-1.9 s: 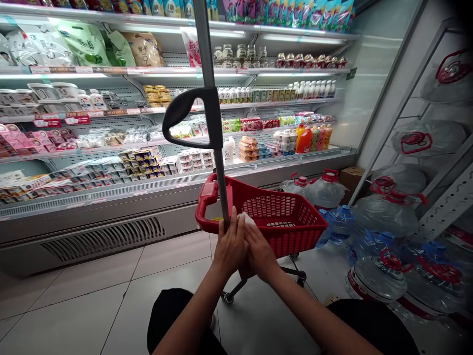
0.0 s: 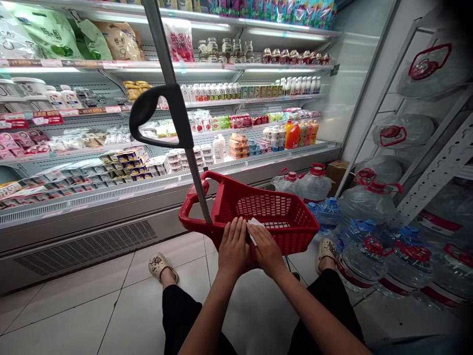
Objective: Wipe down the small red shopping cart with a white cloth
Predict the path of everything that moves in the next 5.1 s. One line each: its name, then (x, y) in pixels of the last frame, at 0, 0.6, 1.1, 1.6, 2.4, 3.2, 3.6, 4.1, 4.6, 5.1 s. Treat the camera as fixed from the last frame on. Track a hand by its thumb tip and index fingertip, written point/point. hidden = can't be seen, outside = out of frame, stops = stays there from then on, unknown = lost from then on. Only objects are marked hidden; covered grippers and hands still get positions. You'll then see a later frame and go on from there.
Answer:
small red shopping cart: (250, 215) (247, 213) (244, 216) (242, 214) (237, 214) (235, 215) (235, 213) (236, 214) (236, 215) (248, 217)
white cloth: (254, 228) (259, 228) (299, 229) (292, 231) (288, 238) (285, 234) (254, 251) (280, 239) (280, 242) (289, 251)
left hand: (244, 242)/(247, 221) (251, 241)/(252, 222) (248, 243)/(251, 225) (240, 239)/(245, 221) (243, 237)/(246, 220) (235, 241)/(234, 227) (235, 241)/(234, 225) (238, 239)/(238, 225) (241, 241)/(241, 226) (248, 243)/(250, 229)
right hand: (258, 243)/(248, 224) (262, 244)/(254, 224) (294, 245)/(288, 226) (293, 246)/(285, 229) (288, 254)/(281, 237) (287, 252)/(276, 236) (260, 275)/(245, 256) (279, 249)/(271, 239) (277, 260)/(264, 249) (289, 271)/(277, 254)

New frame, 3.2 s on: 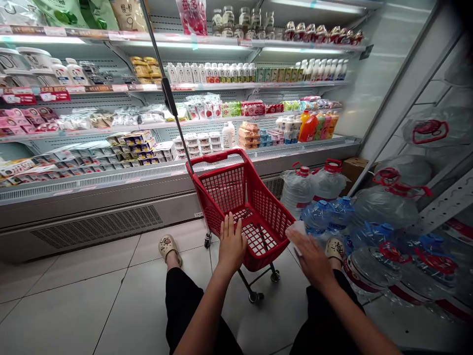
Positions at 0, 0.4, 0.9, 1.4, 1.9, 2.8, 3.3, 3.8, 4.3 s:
small red shopping cart: (242, 207) (242, 205) (243, 206) (244, 208) (257, 210) (260, 209) (262, 205) stops
white cloth: (296, 232) (262, 247) (290, 236) (289, 239) (300, 249) (276, 261) (310, 224) (279, 249) (301, 249)
left hand: (241, 234)/(241, 219) (241, 234)/(241, 218) (244, 232)/(245, 218) (247, 234)/(248, 219) (255, 237)/(258, 223) (246, 241)/(251, 227) (246, 231)/(250, 221) (253, 233)/(257, 222) (252, 235)/(258, 224)
right hand: (297, 250)/(286, 232) (267, 272)/(251, 251) (288, 247)/(279, 235) (285, 258)/(272, 245) (298, 270)/(286, 251) (281, 264)/(268, 250) (315, 240)/(310, 222) (267, 267)/(255, 248) (303, 273)/(291, 256)

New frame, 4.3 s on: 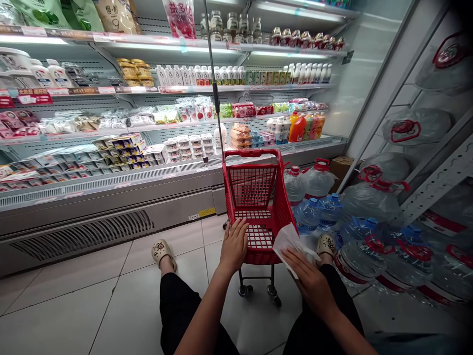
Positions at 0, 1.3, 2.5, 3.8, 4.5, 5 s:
white cloth: (292, 247) (267, 244) (277, 252) (294, 273) (279, 265) (286, 274)
left hand: (246, 235)/(251, 224) (256, 226)/(250, 212) (261, 242)/(262, 242) (284, 262)/(280, 251) (270, 247)/(271, 257) (267, 243)/(269, 257)
right hand: (294, 270)/(283, 253) (299, 244)/(298, 230) (300, 247)/(295, 244) (295, 257)/(291, 259) (285, 262)/(269, 249) (304, 258)/(271, 255)

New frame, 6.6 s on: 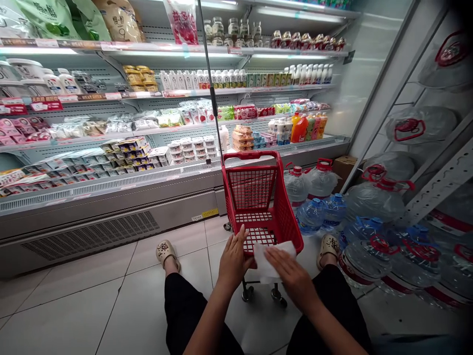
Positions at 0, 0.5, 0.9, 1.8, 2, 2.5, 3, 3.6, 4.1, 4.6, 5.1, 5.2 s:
small red shopping cart: (259, 207) (261, 207) (257, 207) (258, 209) (258, 205) (263, 207) (261, 211) (263, 216) stops
white cloth: (273, 260) (266, 255) (300, 250) (276, 258) (271, 252) (274, 237) (290, 221) (309, 217) (309, 212) (283, 232) (277, 241) (278, 241)
left hand: (246, 254)/(249, 230) (243, 253)/(252, 230) (255, 255)/(254, 228) (238, 237)/(238, 221) (257, 248)/(258, 232) (259, 249)/(248, 226) (243, 250)/(235, 228) (257, 256)/(253, 233) (261, 257)/(257, 233) (264, 258)/(258, 234) (271, 262)/(263, 236) (271, 262)/(263, 236)
right hand: (287, 269)/(267, 253) (262, 267)/(244, 256) (303, 260)/(286, 246) (285, 265)/(268, 256) (274, 268)/(258, 260) (283, 244)/(266, 233) (299, 229)/(281, 216) (322, 225)/(303, 209) (320, 222)/(303, 205) (297, 239)/(278, 225) (282, 247)/(268, 234) (284, 247)/(269, 236)

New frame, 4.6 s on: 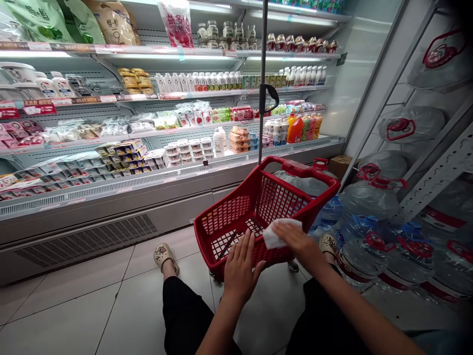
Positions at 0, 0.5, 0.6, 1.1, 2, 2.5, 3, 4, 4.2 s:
small red shopping cart: (260, 217) (261, 217) (261, 217) (267, 211) (269, 209) (277, 215) (293, 217) stops
white cloth: (279, 233) (274, 242) (275, 241) (299, 215) (296, 220) (301, 232) (298, 255) (330, 233) (319, 240)
left hand: (261, 260)/(255, 236) (268, 263)/(260, 237) (268, 263)/(260, 237) (262, 259)/(261, 237) (261, 256)/(258, 236) (269, 267)/(267, 243) (264, 266)/(273, 247) (269, 268)/(275, 244) (270, 267)/(278, 244)
right hand: (293, 239)/(275, 226) (279, 248)/(264, 235) (281, 248)/(266, 237) (307, 226)/(292, 209) (309, 227)/(293, 212) (309, 240)/(292, 227) (312, 269)/(291, 249) (340, 242)/(322, 225) (327, 252)/(309, 233)

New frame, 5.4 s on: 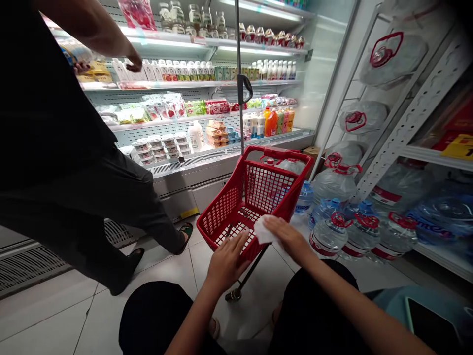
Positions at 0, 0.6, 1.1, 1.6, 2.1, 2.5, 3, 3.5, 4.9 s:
small red shopping cart: (254, 203) (252, 199) (251, 204) (251, 202) (242, 203) (238, 203) (240, 202) (241, 204) (234, 204)
white cloth: (267, 229) (260, 252) (274, 220) (266, 247) (287, 237) (270, 249) (269, 246) (302, 238) (243, 219)
left hand: (247, 259)/(246, 232) (244, 250)/(250, 225) (238, 246)/(236, 230) (240, 256)/(247, 226) (252, 259)/(247, 228) (251, 253)/(247, 223) (254, 246)/(256, 221) (236, 223)/(236, 206) (223, 231)/(227, 208)
right hand: (278, 234)/(263, 223) (270, 258)/(254, 248) (285, 227)/(273, 212) (263, 261)/(247, 242) (296, 253)/(282, 231) (280, 266)/(262, 245) (278, 259)/(262, 239) (309, 251)/(295, 230) (238, 229)/(226, 213)

